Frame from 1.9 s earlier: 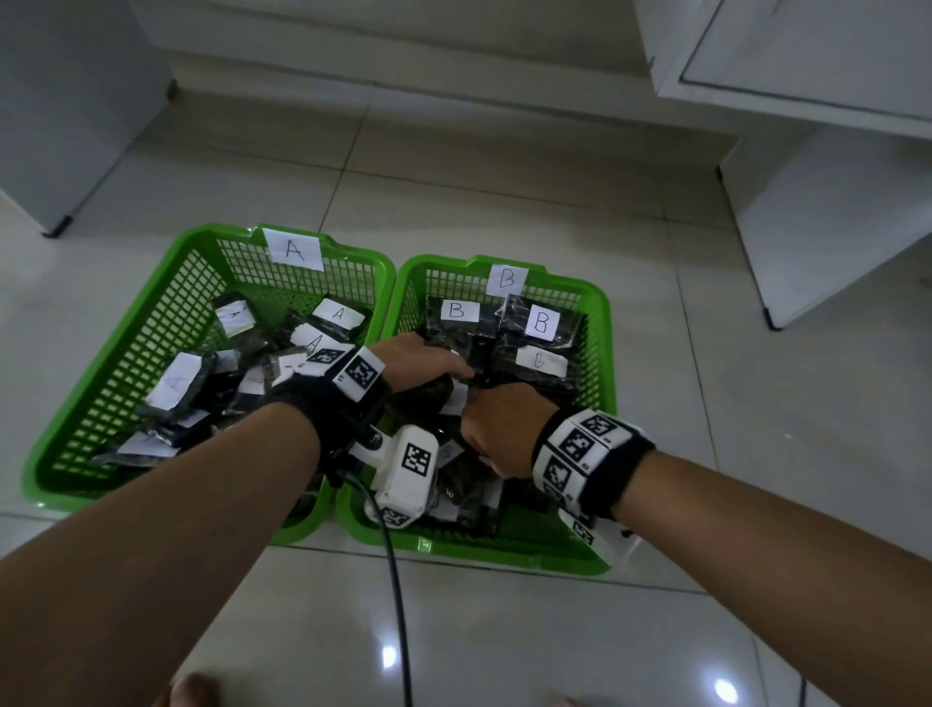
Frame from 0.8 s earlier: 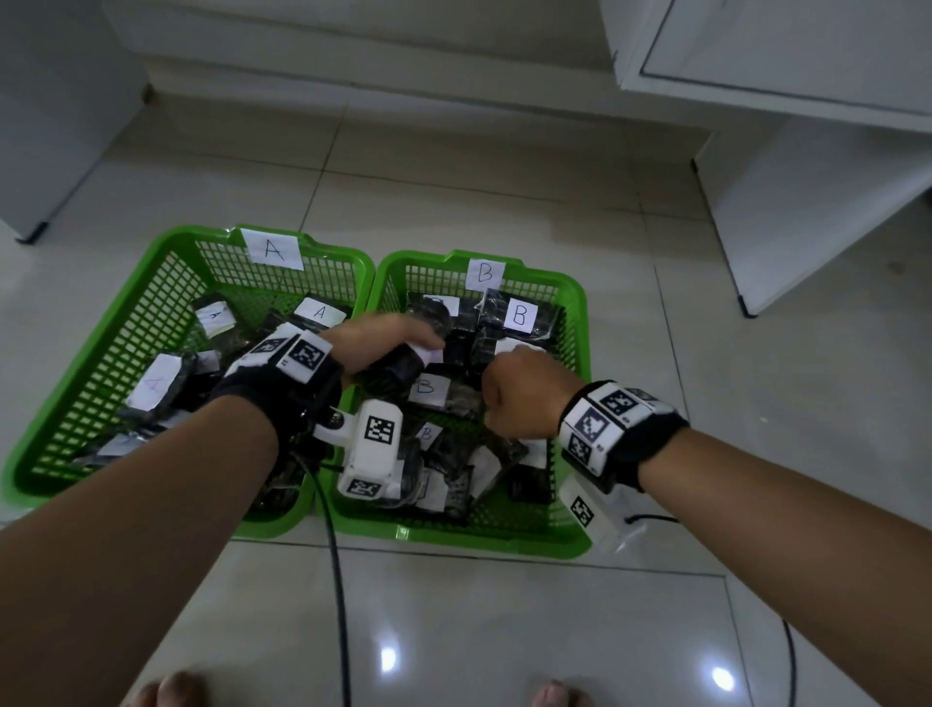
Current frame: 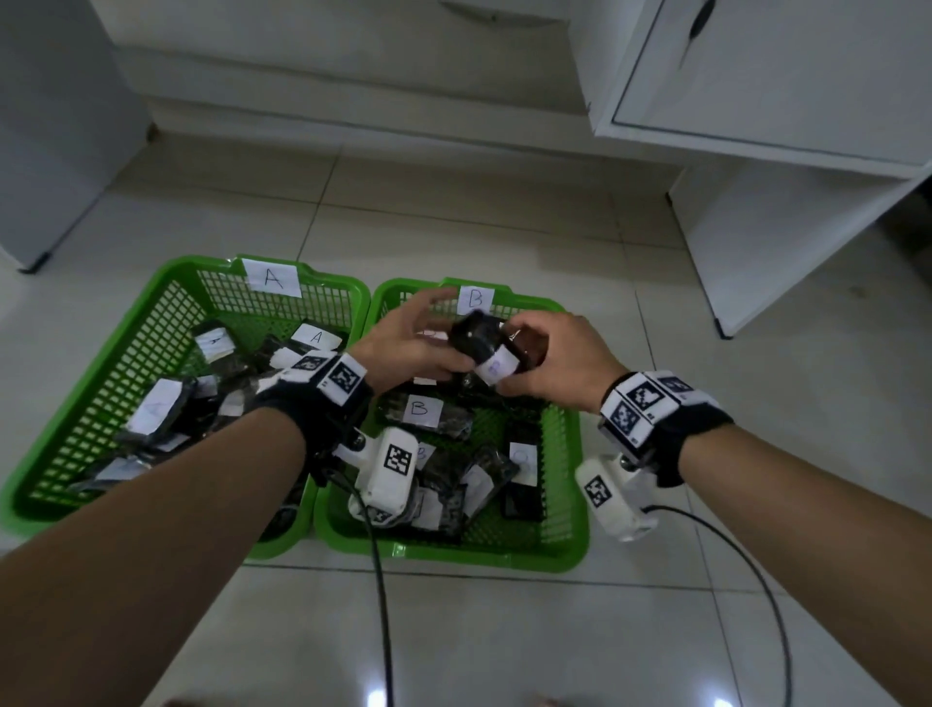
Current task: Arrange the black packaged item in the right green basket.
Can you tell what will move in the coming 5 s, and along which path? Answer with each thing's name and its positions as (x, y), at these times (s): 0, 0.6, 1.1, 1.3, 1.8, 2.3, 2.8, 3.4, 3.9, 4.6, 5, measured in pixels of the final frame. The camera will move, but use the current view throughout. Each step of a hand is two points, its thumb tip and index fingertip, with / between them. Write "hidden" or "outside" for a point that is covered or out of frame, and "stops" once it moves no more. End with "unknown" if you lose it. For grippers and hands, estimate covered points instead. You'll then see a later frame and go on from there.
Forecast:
black packet with narrow B label: (488, 350) (434, 364) (429, 359) (422, 326) (419, 361) (491, 378) (505, 387) (506, 379) (514, 376) (533, 361) (500, 415)
black packet with large sideways B label: (523, 475) (523, 475) (508, 472) (474, 426) (438, 516) stops
black packet with faint white label: (482, 483) (482, 483) (482, 483) (482, 483) (482, 483) (482, 483) (482, 483) (482, 483) (489, 489) (475, 436) (420, 419)
left hand: (472, 372)/(469, 304) (419, 386)/(425, 334) (406, 383)/(407, 337) (399, 361)/(388, 322) (398, 388)/(411, 336) (443, 429)/(453, 367) (429, 482)/(439, 403) (489, 430)/(456, 458) (474, 477)/(460, 473) (469, 422)/(466, 414) (423, 400)/(439, 384)
right hand: (493, 395)/(501, 346) (520, 463)/(503, 449) (516, 449)/(502, 441) (505, 426)/(481, 412) (479, 411)/(479, 404) (496, 404)/(498, 369) (508, 399)/(505, 380) (512, 389)/(509, 377) (514, 387)/(519, 373) (539, 361)/(536, 375) (500, 442)/(514, 411)

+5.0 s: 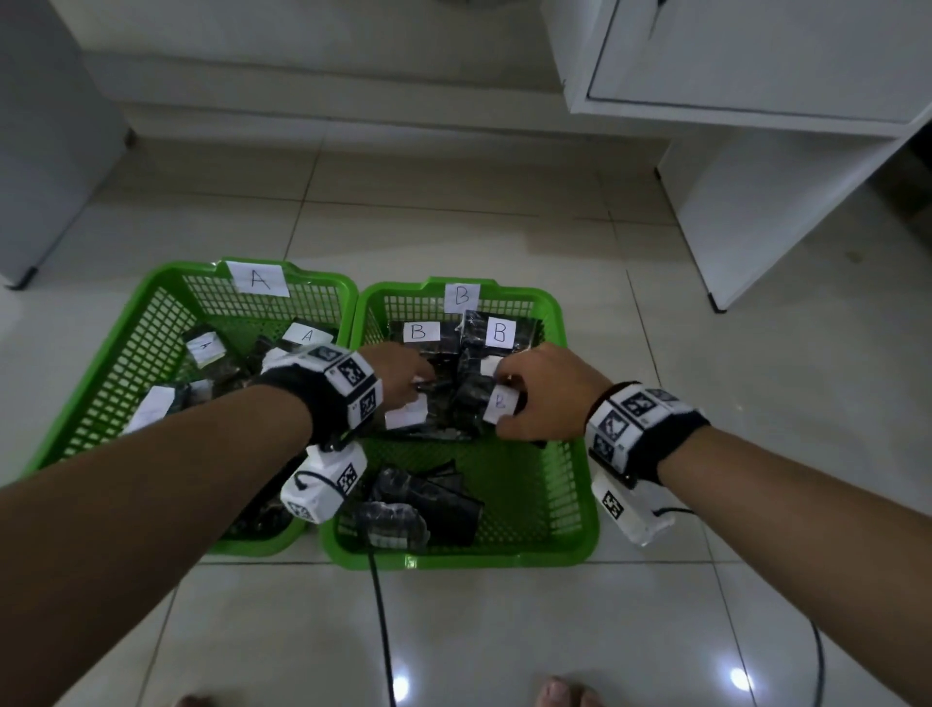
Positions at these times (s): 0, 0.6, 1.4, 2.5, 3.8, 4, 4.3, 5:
black packet with narrow B label: (492, 402) (496, 406) (504, 419) (490, 425) (492, 424) (493, 424) stops
shiny dark packet labelled B: (444, 464) (444, 464) (444, 464) (444, 464) (444, 464) (444, 464) (444, 461) (454, 369)
black packet with faint white label: (414, 411) (419, 431) (445, 414) (423, 407) (418, 421) stops
left hand: (416, 392)/(432, 375) (421, 417)/(430, 402) (443, 455)/(439, 410) (401, 450)/(428, 379) (402, 437)/(389, 417) (416, 457)/(402, 438) (407, 464)/(400, 447) (397, 416)/(405, 383)
right hand: (493, 429)/(506, 397) (499, 422)/(512, 398) (508, 438)/(513, 412) (522, 424)/(524, 421) (520, 425)/(523, 411) (499, 446)/(495, 435) (475, 468)/(476, 440) (481, 381)/(498, 379)

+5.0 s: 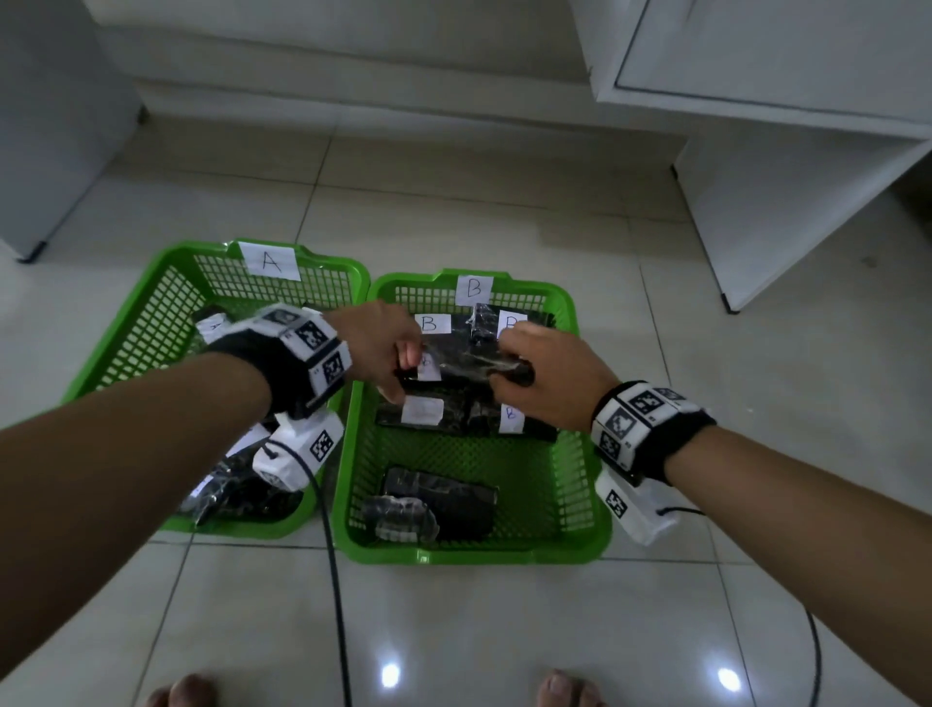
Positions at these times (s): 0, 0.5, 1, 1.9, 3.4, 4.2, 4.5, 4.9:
black packet with large sideways B label: (443, 500) (443, 500) (443, 500) (443, 500) (459, 428) (437, 341) (427, 347) (435, 353)
shiny dark packet labelled B: (469, 359) (498, 339) (467, 352) (438, 322) (431, 315) stops
left hand: (408, 404)/(416, 372) (404, 420)/(408, 401) (414, 341)/(423, 318) (429, 350)/(429, 317) (423, 440)/(421, 414) (403, 367)/(408, 318) (402, 364)/(405, 323) (408, 377)/(405, 329)
right hand: (494, 372)/(511, 370) (511, 366)/(520, 319) (474, 384)/(478, 341) (501, 375)/(511, 359) (492, 454)/(498, 430) (469, 382)/(478, 330) (499, 384)/(506, 354) (503, 390)/(511, 364)

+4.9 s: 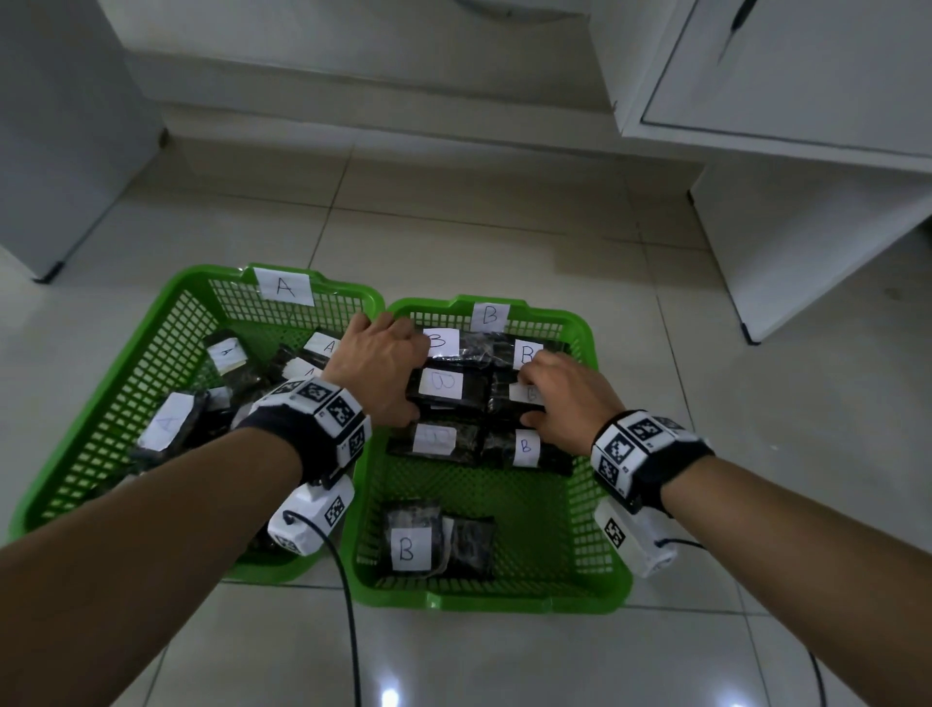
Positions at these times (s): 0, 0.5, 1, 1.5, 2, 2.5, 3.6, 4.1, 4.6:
small clear-wrapped black packet labelled B: (414, 539) (414, 539) (427, 456) (430, 425) (413, 447) (424, 442) stops
slim black packet with small B label: (470, 547) (470, 547) (470, 547) (470, 547) (470, 547) (418, 539) (556, 409) (563, 354) (538, 327)
black packet with bold B label: hidden hidden (425, 567) (425, 567) (425, 567) hidden (454, 497) (447, 351) (437, 309)
left hand: (421, 408)/(419, 359) (439, 449)/(434, 430) (428, 438)/(441, 414) (428, 400)/(448, 381) (407, 481)/(419, 417) (405, 464)/(411, 415) (449, 499)/(428, 489) (427, 349)/(448, 327) (443, 347)/(441, 297)
right hand: (518, 423)/(527, 396) (503, 435)/(501, 424) (487, 478)/(462, 436) (441, 461)/(449, 380) (415, 480)/(445, 433) (428, 569)/(463, 517) (556, 396)/(556, 404) (570, 363)/(567, 334) (542, 360)/(551, 314)

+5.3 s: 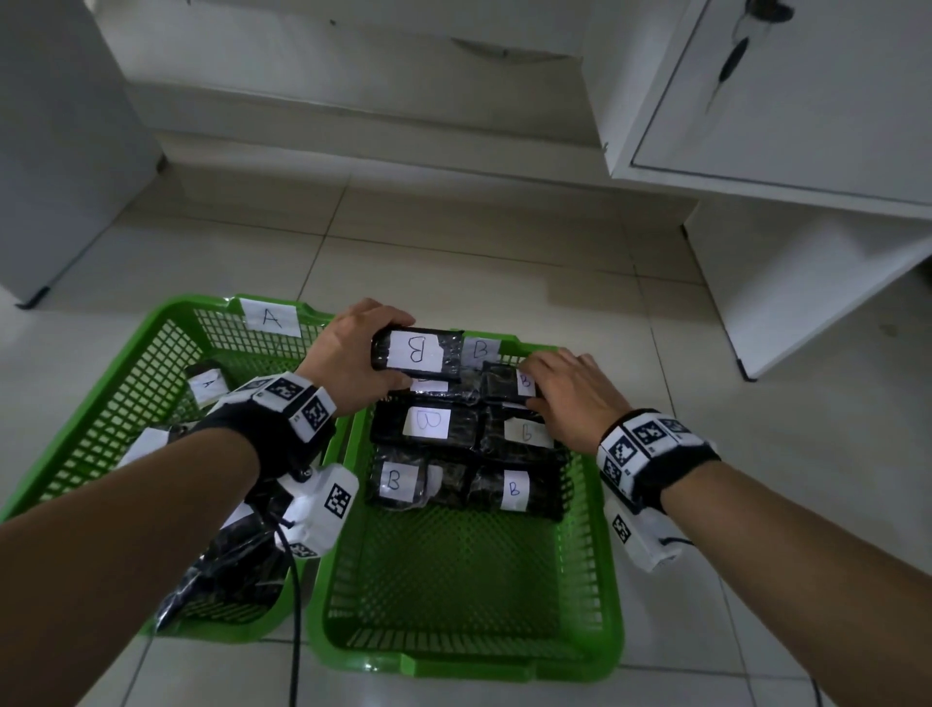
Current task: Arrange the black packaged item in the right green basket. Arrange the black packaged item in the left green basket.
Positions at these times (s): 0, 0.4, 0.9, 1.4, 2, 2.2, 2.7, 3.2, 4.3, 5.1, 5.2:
black packet with bold B label: (418, 351) (434, 333) (481, 314) (475, 365) (434, 367) stops
left hand: (410, 383)/(410, 322) (443, 371)/(414, 314) (470, 378)/(465, 335) (452, 405)/(463, 335) (420, 397)/(425, 342) (425, 390)/(425, 343) (429, 390)/(429, 342) (406, 358)/(405, 336) (173, 335)/(199, 331) (187, 386)/(232, 378) (192, 401)/(236, 381)
right hand: (525, 400)/(521, 369) (499, 347)/(497, 344) (484, 338)/(500, 309) (468, 404)/(473, 340) (507, 402)/(507, 380) (524, 404)/(514, 377) (546, 405)/(517, 382) (488, 374)/(473, 352) (237, 331)/(239, 322) (230, 402)/(253, 392) (230, 416)/(253, 393)

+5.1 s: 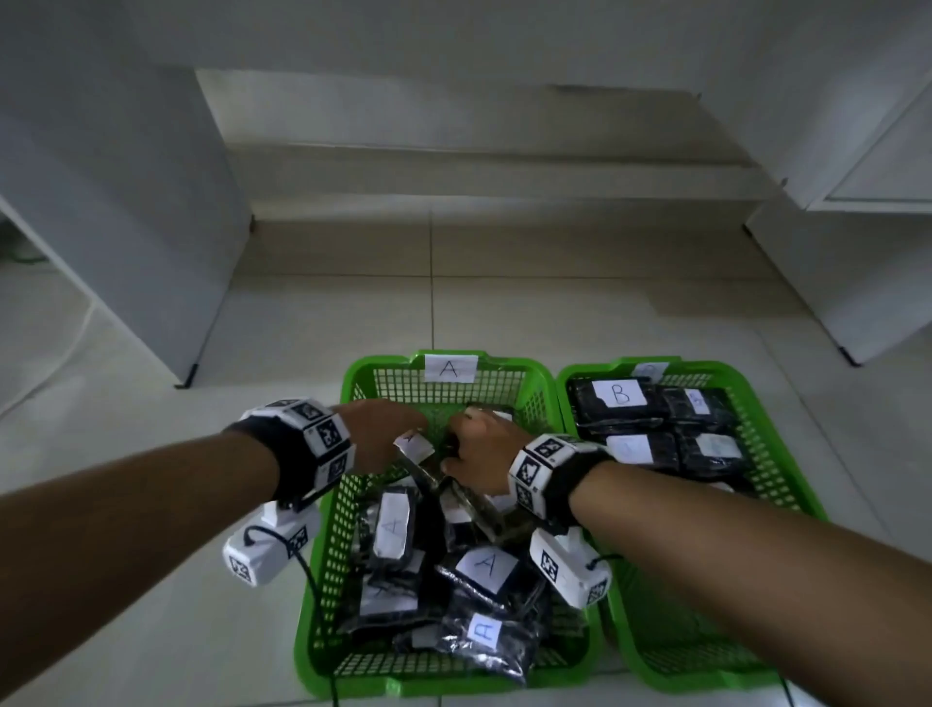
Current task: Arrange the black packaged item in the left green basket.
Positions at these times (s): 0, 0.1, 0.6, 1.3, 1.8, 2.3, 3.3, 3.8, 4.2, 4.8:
small dark packet labelled A: (418, 452) (416, 453) (434, 391) (431, 355) (373, 346) (376, 355) (425, 427) (454, 465) (469, 473) (438, 442)
black packet with long A label: (479, 444) (479, 442) (479, 430) (480, 416) (416, 412) (388, 413) (410, 418) (427, 423) stops
olive-brown packet labelled A: (498, 512) (498, 512) (498, 512) (498, 512) (498, 512) (498, 506) (499, 495) (541, 402) (540, 399) (525, 466)
left hand: (398, 449)/(429, 434) (403, 463)/(430, 436) (432, 410)/(421, 391) (426, 368)/(414, 371) (353, 378)/(351, 352) (362, 373)/(362, 350) (418, 458)/(408, 423) (449, 490)/(454, 451) (454, 502)/(467, 463) (423, 477)/(425, 439)
right hand: (445, 459)/(457, 445) (450, 472)/(459, 447) (487, 403)/(477, 397) (497, 430)/(491, 398) (424, 434)/(431, 396) (420, 425)/(420, 412) (505, 487)/(492, 449) (531, 391)/(532, 386) (539, 384)/(536, 382) (504, 487)/(504, 449)

